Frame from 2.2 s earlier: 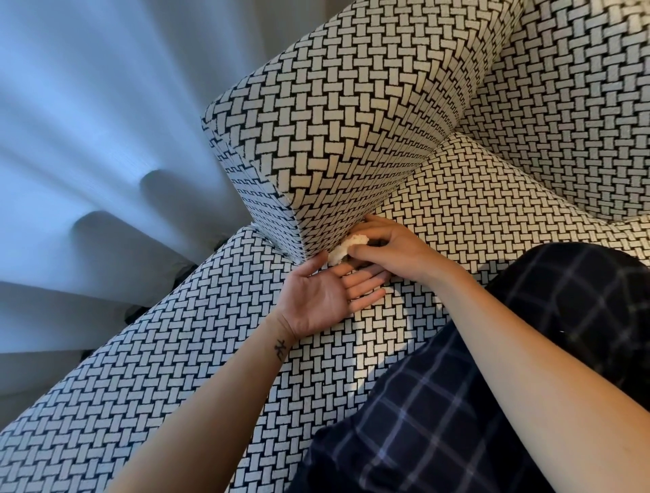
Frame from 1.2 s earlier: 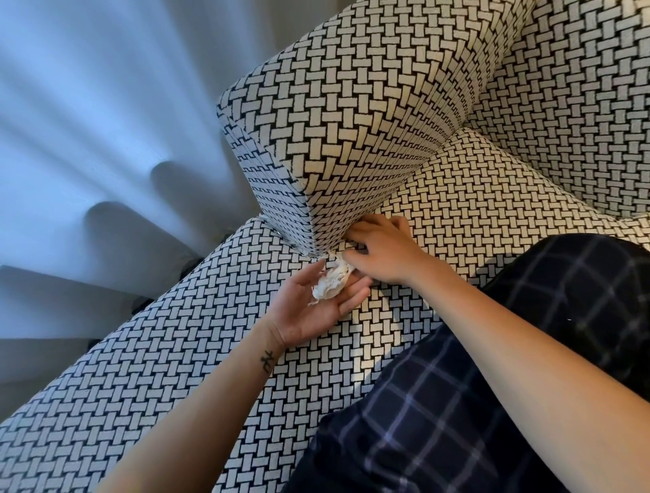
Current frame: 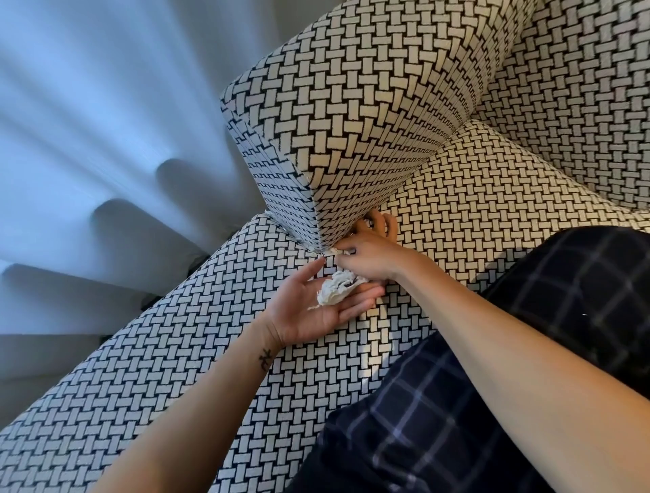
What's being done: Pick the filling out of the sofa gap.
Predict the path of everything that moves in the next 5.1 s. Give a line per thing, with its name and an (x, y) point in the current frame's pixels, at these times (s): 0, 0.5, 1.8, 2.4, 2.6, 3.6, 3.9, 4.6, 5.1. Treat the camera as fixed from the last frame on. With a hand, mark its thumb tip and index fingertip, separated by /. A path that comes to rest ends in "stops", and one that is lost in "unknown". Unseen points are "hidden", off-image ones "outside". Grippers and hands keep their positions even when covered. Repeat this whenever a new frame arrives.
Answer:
white crumpled filling wad: (338, 288) (337, 285) (336, 293) (343, 292) (343, 293) (323, 291) (312, 294) (314, 296) (297, 289)
left hand: (334, 261)/(372, 286) (325, 253)/(374, 279) (327, 252)/(376, 278) (326, 252)/(371, 277) (326, 251)/(372, 279) (305, 263)/(346, 285) (300, 264)/(336, 281) (318, 292)/(340, 282) (298, 275)/(325, 272)
right hand: (338, 256)/(328, 246) (318, 247)/(326, 248) (324, 252)/(329, 258) (323, 251)/(329, 260) (323, 250)/(328, 261) (336, 245)/(333, 247) (312, 252)/(328, 267) (318, 249)/(326, 253) (296, 264)/(301, 261)

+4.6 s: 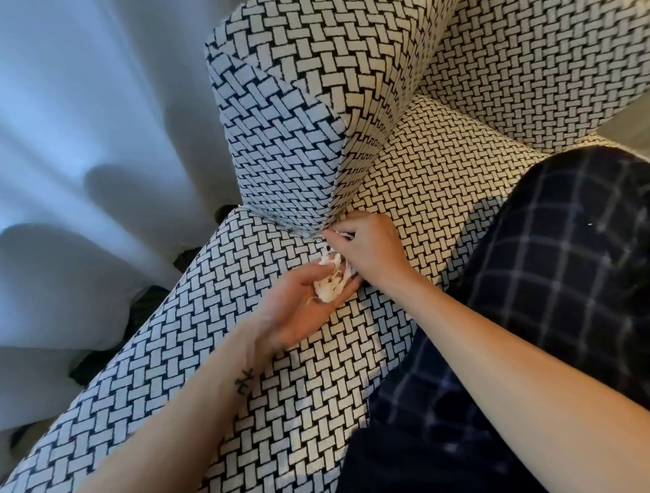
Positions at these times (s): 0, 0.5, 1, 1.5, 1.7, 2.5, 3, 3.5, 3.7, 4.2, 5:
white crumpled filling wad: (332, 280) (313, 277) (301, 264) (280, 261) (285, 260) (271, 254) stops
left hand: (340, 272)/(354, 260) (314, 259)/(339, 250) (290, 238)/(321, 236) (266, 232)/(312, 230) (279, 233)/(308, 228) (265, 231)/(278, 227) (262, 227)/(276, 228) (263, 227)/(278, 228) stops
right hand: (323, 230)/(327, 235) (308, 247)/(308, 245) (300, 256)/(294, 229) (286, 257)/(275, 224) (293, 252)/(280, 218) (315, 248)/(326, 238) (315, 249)/(325, 241) (311, 243)/(309, 230) (321, 239)/(323, 233) (320, 252)/(315, 242) (312, 253)/(313, 261)

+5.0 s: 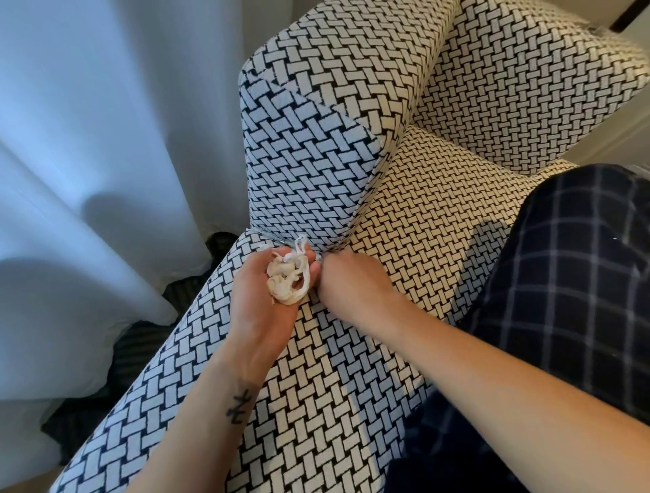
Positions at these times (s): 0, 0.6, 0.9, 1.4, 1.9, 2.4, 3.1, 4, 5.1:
white crumpled filling wad: (288, 274) (280, 272) (280, 273) (280, 272) (277, 271) (273, 270) (275, 269) (273, 274) (277, 275)
left hand: (284, 252)/(292, 249) (272, 251)/(284, 244) (272, 251)/(283, 246) (273, 251)/(283, 245) (271, 250)/(283, 247) (265, 249)/(277, 241) (270, 249)/(279, 241) (265, 244)/(278, 249) (274, 254)/(287, 236)
right hand: (327, 273)/(326, 281) (320, 263)/(319, 273) (324, 265)/(323, 279) (325, 260)/(319, 270) (322, 264)/(322, 271) (319, 271)/(316, 271) (315, 264)/(309, 271) (297, 240)/(308, 275) (296, 247)/(309, 271)

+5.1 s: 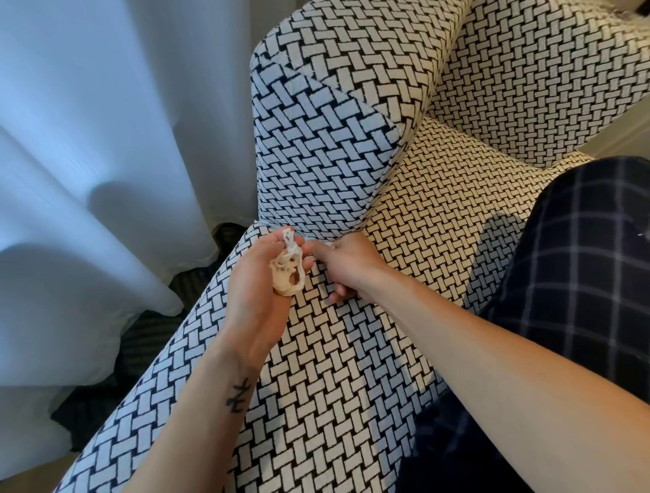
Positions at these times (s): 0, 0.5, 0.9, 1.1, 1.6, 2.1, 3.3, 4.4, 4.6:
white crumpled filling wad: (287, 268) (287, 267) (287, 267) (295, 261) (287, 256) (266, 255) (282, 257) (540, 202) (621, 187)
left hand: (284, 247)/(298, 229) (283, 242)/(296, 230) (285, 240)/(298, 231) (286, 238)/(301, 229) (286, 245)/(294, 226) (261, 246)/(256, 219) (279, 252)/(281, 223) (585, 198)/(601, 152) outside
right hand: (305, 241)/(318, 265) (322, 244)/(318, 267) (336, 246)/(326, 233) (328, 248)/(321, 225) (301, 256)/(294, 224) (325, 248)/(328, 268) (311, 234)/(307, 257) (617, 185)/(616, 173) outside

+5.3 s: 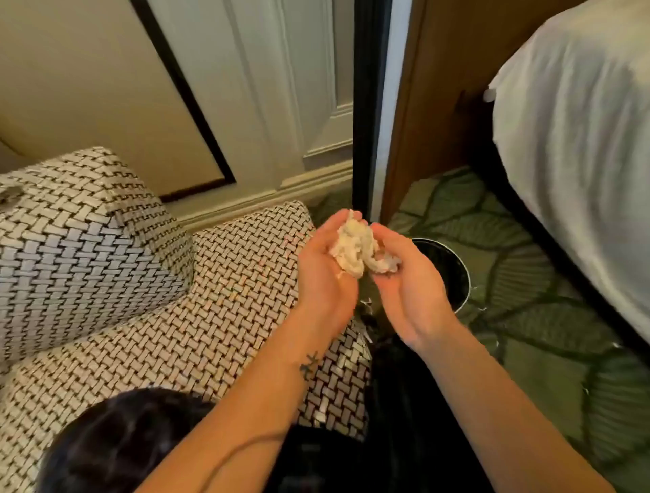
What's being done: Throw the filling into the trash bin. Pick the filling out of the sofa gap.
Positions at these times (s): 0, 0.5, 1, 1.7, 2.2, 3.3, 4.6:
white crumpled filling wad: (356, 247) (420, 269) (413, 296) (413, 296) hidden hidden hidden
left hand: (341, 236)/(353, 219) (411, 248)/(425, 253) (407, 254)/(411, 254) (167, 379)/(206, 340) outside outside outside
right hand: (378, 237)/(361, 228) (442, 261)/(431, 257) (441, 255)/(429, 253) (220, 364)/(202, 348) outside outside outside

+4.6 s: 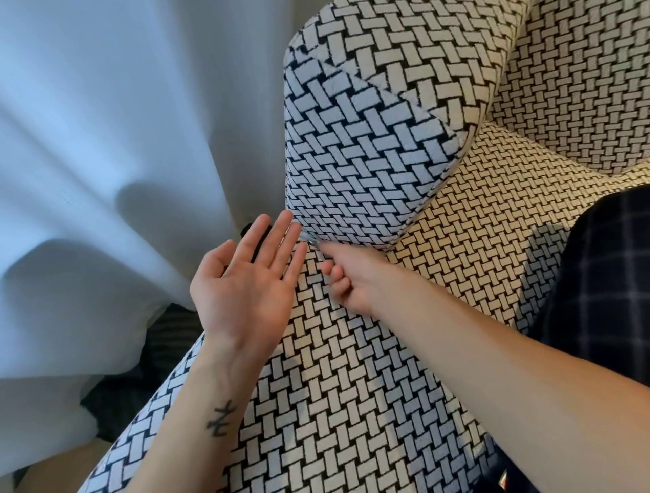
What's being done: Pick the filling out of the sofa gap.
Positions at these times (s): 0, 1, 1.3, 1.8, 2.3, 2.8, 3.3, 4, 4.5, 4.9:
white twisted filling piece: hidden (308, 239) (308, 239) (314, 249) (322, 253) (302, 236) (265, 245) (255, 249) stops
left hand: (244, 245)/(273, 222) (245, 249)/(264, 222) (251, 249)/(271, 224) (254, 249)/(273, 225) (266, 248)/(280, 222) (285, 239)/(296, 213) (268, 257)/(259, 226) (255, 260)/(245, 231) (259, 253)/(250, 231) (263, 252)/(274, 235)
right hand: (315, 246)/(316, 256) (321, 242)/(310, 253) (329, 242)/(311, 253) (329, 263)/(315, 255) (332, 262)/(329, 246) (301, 228)/(291, 236) (315, 258)/(311, 223) (282, 244)/(302, 256) (292, 230)/(283, 236) (262, 239)/(247, 217)

